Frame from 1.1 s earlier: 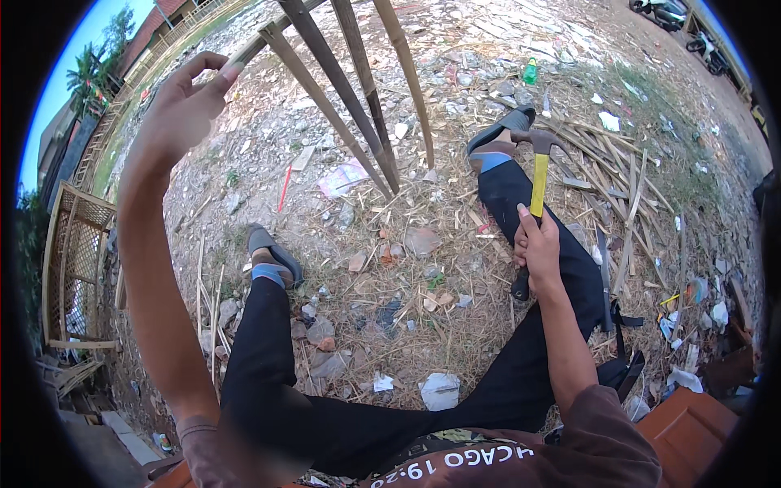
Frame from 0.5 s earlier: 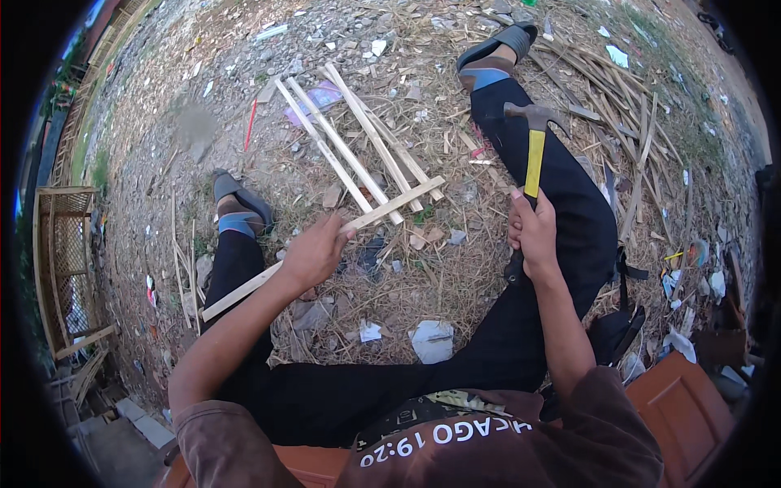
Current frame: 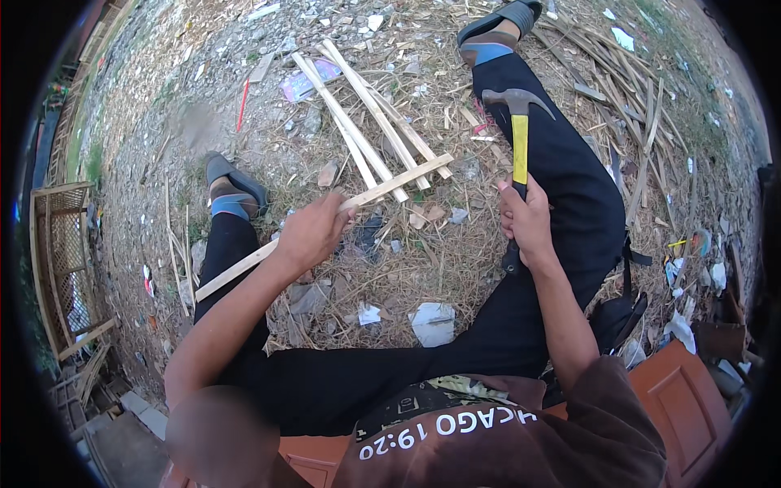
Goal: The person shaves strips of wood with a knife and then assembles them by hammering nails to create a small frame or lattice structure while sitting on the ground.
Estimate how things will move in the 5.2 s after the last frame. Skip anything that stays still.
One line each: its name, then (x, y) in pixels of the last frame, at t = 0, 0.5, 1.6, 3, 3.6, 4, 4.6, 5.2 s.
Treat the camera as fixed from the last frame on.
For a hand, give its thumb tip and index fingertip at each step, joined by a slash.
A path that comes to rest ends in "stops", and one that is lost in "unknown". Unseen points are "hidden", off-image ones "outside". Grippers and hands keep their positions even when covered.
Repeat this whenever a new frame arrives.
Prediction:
bamboo lattice frame with four slats: (369, 144) (381, 122) (392, 84) (410, 81) (399, 53) (373, 4) outside (339, 57)
claw hammer with yellow and black handle: (520, 165) hidden (517, 182) (507, 184) (591, 39) outside hidden outside
left hand: (349, 212)/(338, 206) (335, 195)/(328, 183) (316, 166)/(313, 157) (316, 176)/(315, 167) (273, 154)/(281, 161) (160, 108)/(181, 140) unknown

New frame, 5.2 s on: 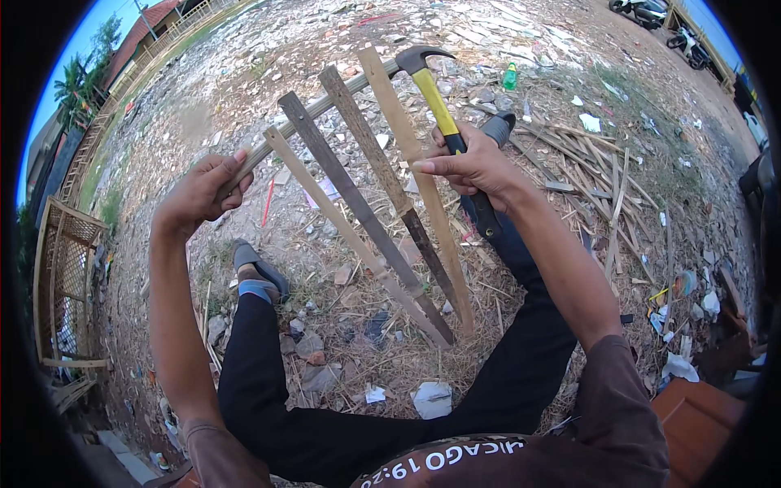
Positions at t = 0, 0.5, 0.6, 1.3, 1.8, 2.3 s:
bamboo lattice frame with four slats: (366, 189) (397, 245) (401, 250) (408, 259) (407, 268) (407, 267)
claw hammer with yellow and black handle: (447, 128) (451, 205) (449, 207) (455, 223) (443, 258) (448, 250)
left hand: (243, 148)/(244, 186) (301, 205)/(302, 229) (310, 212)/(309, 235) (346, 245)/(337, 237) (344, 254)/(334, 252) (342, 254)/(332, 253)
right hand: (419, 165)/(443, 143) (435, 241)/(451, 223) (432, 241)/(446, 225) (458, 248)/(464, 234) (444, 281)/(455, 272) (451, 276)/(460, 266)

